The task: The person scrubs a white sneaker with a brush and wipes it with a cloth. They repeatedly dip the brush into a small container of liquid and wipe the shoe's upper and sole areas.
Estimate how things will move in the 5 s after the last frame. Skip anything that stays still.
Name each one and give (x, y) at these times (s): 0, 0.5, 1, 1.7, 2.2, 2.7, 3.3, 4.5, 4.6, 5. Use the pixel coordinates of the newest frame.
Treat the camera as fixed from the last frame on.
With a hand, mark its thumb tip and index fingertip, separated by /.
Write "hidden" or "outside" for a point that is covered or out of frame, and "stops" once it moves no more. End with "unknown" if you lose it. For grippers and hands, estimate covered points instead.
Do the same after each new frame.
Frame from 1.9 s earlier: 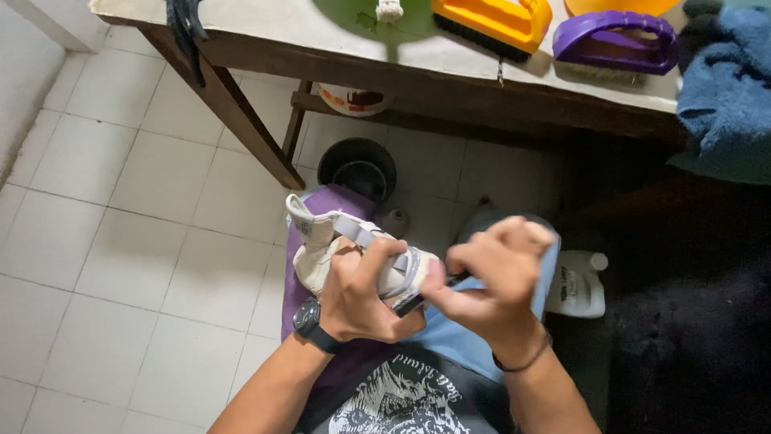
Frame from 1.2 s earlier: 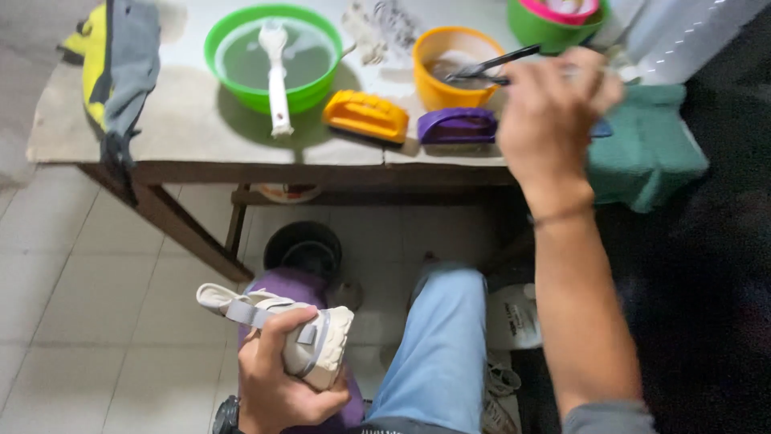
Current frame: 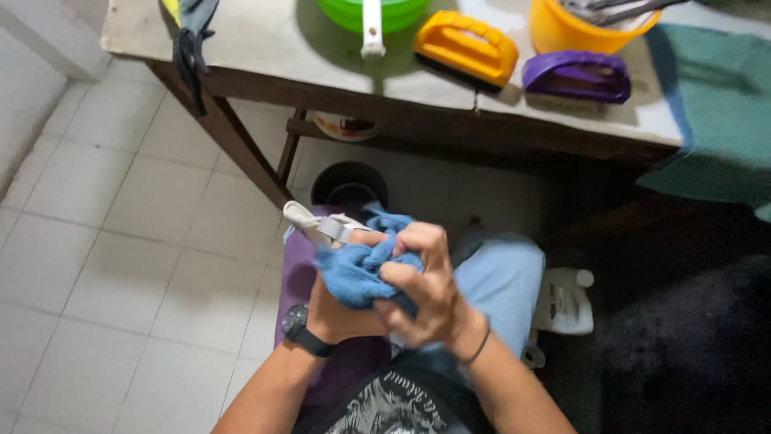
white sneaker: (337, 235) (336, 244) (353, 277) (393, 245) (347, 251) (368, 242) (370, 242) (317, 264) (325, 267) (337, 270)
slim black brush: (635, 10) (635, 10) (635, 10) (635, 10) (635, 10) outside outside hidden hidden (403, 269)
blue cloth: (365, 268) (365, 290) (431, 289) (455, 267) (766, 140) (580, 141) stops
left hand: (411, 284)/(390, 233) (402, 301)/(375, 256) (423, 335)/(412, 291) (418, 286)/(356, 198) (388, 266)/(379, 218) (404, 258)/(399, 213) (408, 257)/(401, 214) (368, 287)/(347, 226) (363, 291)/(353, 223) (401, 285)/(379, 231)
right hand: (385, 301)/(388, 271) (376, 311)/(382, 289) (447, 272)/(456, 279) (379, 284)/(434, 231) (699, 109)/(678, 145) outside outside unknown

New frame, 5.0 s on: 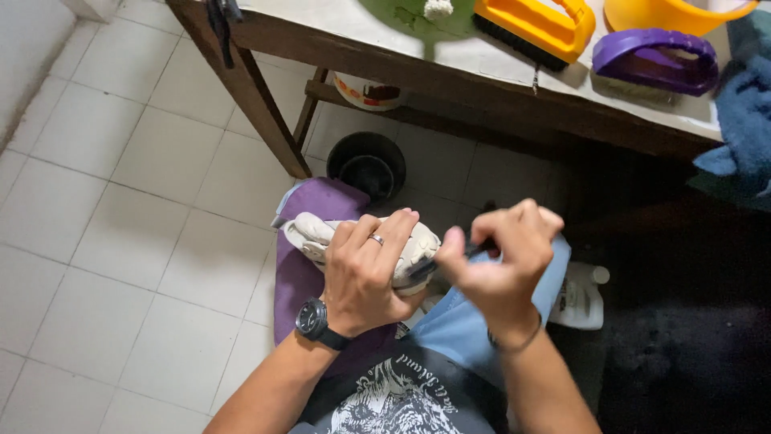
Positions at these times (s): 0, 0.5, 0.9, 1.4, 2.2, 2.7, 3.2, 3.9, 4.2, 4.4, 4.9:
white sneaker: (367, 250) (369, 247) (374, 253) (378, 253) (378, 254) (372, 247) (367, 246) (363, 237) stops
slim black brush: (448, 258) (451, 266) (482, 236) (478, 238) (452, 273) (447, 256) (432, 244) (424, 230) (442, 214) (431, 214) (438, 208)
left hand: (433, 271)/(417, 213) (430, 271)/(417, 213) (442, 285)/(422, 221) (443, 286)/(427, 225) (439, 287)/(422, 225) (422, 278)/(414, 220) (394, 276)/(400, 216) (392, 267)/(394, 208) (386, 257)/(392, 207) (385, 262)/(390, 205) (391, 263)/(393, 210)
right hand: (468, 211)/(487, 236) (472, 227)/(487, 251) (497, 220)/(508, 237) (490, 224)/(501, 240) (487, 233)/(494, 250) (474, 223)/(484, 242) (456, 215)/(468, 242) (447, 200)/(460, 228) (459, 200)/(465, 229) (449, 197)/(461, 225) (453, 190)/(462, 223)

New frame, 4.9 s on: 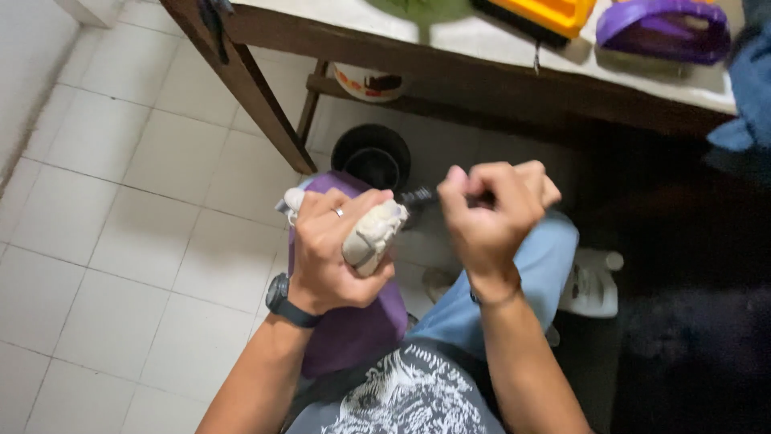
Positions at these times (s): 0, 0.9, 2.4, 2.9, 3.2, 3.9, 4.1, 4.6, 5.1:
white sneaker: (361, 229) (374, 228) (391, 243) (385, 242) (383, 234) (358, 207) (334, 212) (385, 206) (377, 209)
slim black brush: (436, 197) (438, 234) (474, 234) (453, 257) (454, 227) (415, 197) (571, 115) outside outside
blue cloth: (747, 108) (747, 108) (747, 108) (747, 108) (747, 108) (747, 108) (747, 108) (747, 108) (499, 187)
left hand: (393, 256)/(393, 201) (426, 258)/(415, 201) (457, 271)/(438, 214) (446, 270)/(432, 214) (425, 264)/(417, 205) (386, 233)/(374, 180) (369, 226)/(358, 176) (417, 227)/(412, 177) (422, 227)/(402, 210)
right hand: (453, 179)/(464, 212) (465, 188)/(480, 222) (488, 207)/(507, 232) (484, 208)/(501, 240) (474, 196)/(494, 225) (429, 165)/(451, 201) (612, 114)/(612, 128) outside (449, 235)/(444, 203)

